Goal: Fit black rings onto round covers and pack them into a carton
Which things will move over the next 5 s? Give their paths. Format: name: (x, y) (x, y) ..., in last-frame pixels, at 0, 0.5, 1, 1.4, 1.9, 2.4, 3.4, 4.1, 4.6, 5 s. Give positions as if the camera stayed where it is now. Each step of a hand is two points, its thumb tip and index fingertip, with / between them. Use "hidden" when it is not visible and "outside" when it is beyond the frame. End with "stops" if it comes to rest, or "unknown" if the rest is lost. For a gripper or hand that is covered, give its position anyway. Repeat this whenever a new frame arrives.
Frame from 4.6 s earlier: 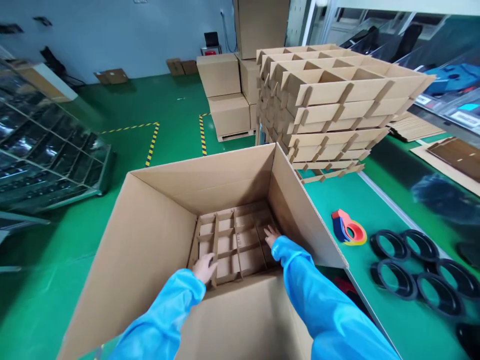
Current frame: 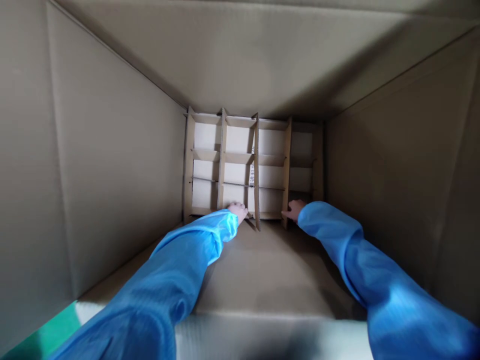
left hand: (241, 218)/(243, 213) (240, 219)/(242, 214) (239, 219)/(240, 213) (242, 220)/(242, 214) (245, 220)/(242, 213) (237, 183)/(240, 185) (238, 155)/(241, 158) (238, 154)/(244, 158) (245, 146)/(240, 134) (214, 156)/(213, 152)
right hand: (283, 211)/(290, 214) (279, 211)/(284, 212) (253, 200)/(261, 208) (248, 203)/(254, 210) (248, 200)/(255, 207) (270, 185)/(268, 186) (254, 167)/(257, 173) (254, 169)/(257, 176) (258, 161)/(264, 164) (285, 170)/(291, 161)

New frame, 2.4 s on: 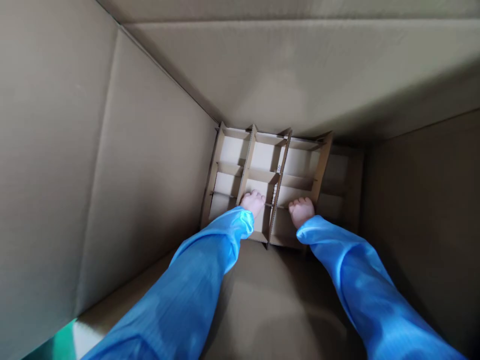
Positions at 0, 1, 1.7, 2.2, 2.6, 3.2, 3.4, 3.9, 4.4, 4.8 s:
left hand: (258, 201)/(261, 203) (264, 172)/(266, 174) (264, 170)/(269, 175) (273, 164)/(269, 150) (239, 170)/(239, 165) (246, 169)/(241, 159) (249, 168)/(243, 160) (250, 168)/(244, 161) unknown
right hand: (295, 208)/(292, 208) (279, 187)/(282, 193) (279, 188)/(281, 196) (286, 181)/(291, 185) (315, 195)/(322, 185) (319, 183)/(329, 166) (321, 183)/(330, 167) (313, 185)/(323, 168) (317, 186)/(326, 170) (306, 169)/(311, 161)

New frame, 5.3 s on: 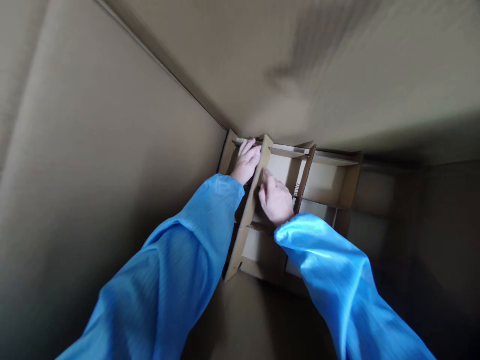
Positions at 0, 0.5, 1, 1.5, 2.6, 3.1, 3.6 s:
left hand: (258, 153)/(262, 148) (250, 167)/(254, 152) (251, 173)/(256, 163) (248, 172)/(253, 160) (222, 256)/(233, 247) (225, 262)/(228, 264) (226, 262)/(227, 263)
right hand: (261, 188)/(263, 171) (255, 192)/(262, 171) (257, 188)/(262, 168) (258, 181)/(262, 166) (247, 237)/(247, 218) (247, 264)/(247, 267) (244, 262)/(245, 263)

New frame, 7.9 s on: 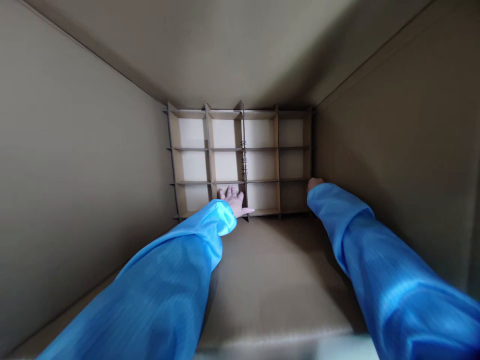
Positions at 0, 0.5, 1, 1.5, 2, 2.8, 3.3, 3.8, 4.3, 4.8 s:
cardboard divider grid: (244, 163) (247, 167) (252, 174) stops
left hand: (253, 209)/(241, 192) (214, 191)/(210, 179) outside/(228, 309) (226, 359)/(233, 303) outside/(366, 313) outside outside outside outside outside

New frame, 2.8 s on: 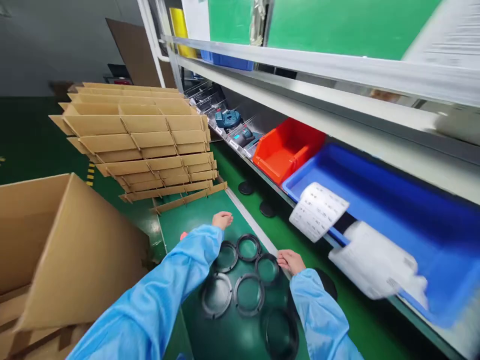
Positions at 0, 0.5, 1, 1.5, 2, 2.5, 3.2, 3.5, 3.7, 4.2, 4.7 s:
round black vent cover: (246, 188) (243, 188) (249, 197) outside outside outside stops
round black vent cover: (268, 209) (264, 207) (297, 245) outside hidden hidden outside stops
round black vent cover: (325, 286) (325, 286) (325, 286) (325, 286) (325, 286) (314, 323) outside outside outside outside outside
left hand: (233, 215)/(233, 217) (240, 190)/(240, 191) (246, 206)/(242, 206) outside outside outside outside outside outside outside outside
right hand: (276, 253)/(278, 258) (267, 213)/(270, 220) (316, 271)/(322, 279) outside (354, 356)/(353, 359) unknown

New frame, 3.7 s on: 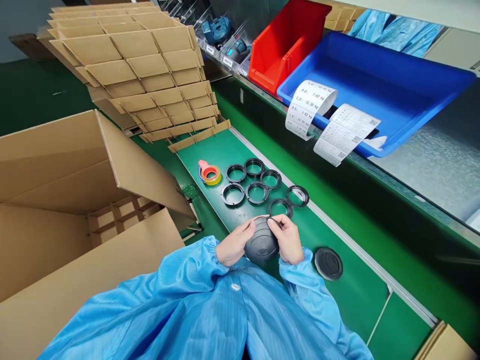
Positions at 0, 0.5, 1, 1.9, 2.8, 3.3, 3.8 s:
round black vent cover: (261, 240) (266, 238) (268, 225) (259, 236) (263, 232) (262, 235) (276, 209)
left hand: (257, 222)/(267, 217) (260, 215)/(273, 216) (259, 246)/(266, 209) (249, 214)/(274, 232) (251, 209)/(274, 233) (260, 217)/(273, 236) (244, 223)/(247, 229)
right hand: (268, 221)/(270, 223) (276, 220)/(277, 227) (281, 221)/(278, 221) (275, 235)/(265, 225) (288, 230)/(272, 222) (253, 245)/(268, 216) (265, 214)/(280, 200)

